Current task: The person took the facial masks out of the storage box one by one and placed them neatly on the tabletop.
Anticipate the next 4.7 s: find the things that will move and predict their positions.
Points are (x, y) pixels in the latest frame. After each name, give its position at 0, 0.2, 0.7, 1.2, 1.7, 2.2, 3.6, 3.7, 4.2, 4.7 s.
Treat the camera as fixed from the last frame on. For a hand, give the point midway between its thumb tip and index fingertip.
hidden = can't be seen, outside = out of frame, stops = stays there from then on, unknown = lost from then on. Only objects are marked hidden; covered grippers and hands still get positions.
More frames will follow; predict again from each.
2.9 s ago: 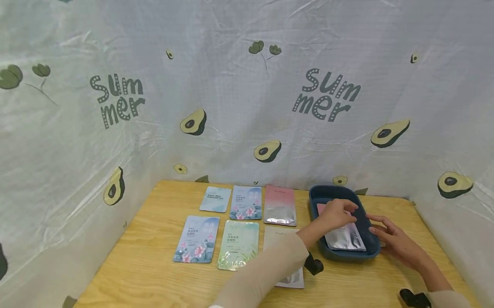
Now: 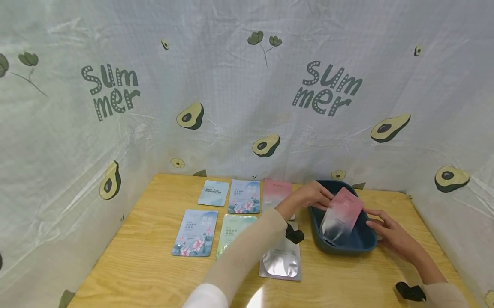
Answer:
pink and silver facial mask packet: (341, 216) (341, 214) (329, 203) (305, 199) (273, 197) (235, 204) (176, 275) (176, 276) (177, 286) (187, 287)
left hand: (331, 203) (330, 200) (315, 189) (289, 186) (257, 184) (217, 193) (159, 262) (160, 266) (159, 276) (167, 277)

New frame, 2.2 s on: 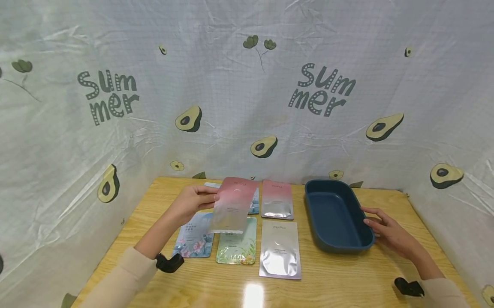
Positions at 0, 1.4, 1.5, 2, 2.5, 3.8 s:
pink and silver facial mask packet: (233, 205) (176, 277) (176, 278) (177, 288) (187, 289) (183, 289)
left hand: (215, 194) (158, 264) (160, 268) (159, 277) (167, 279) (163, 280)

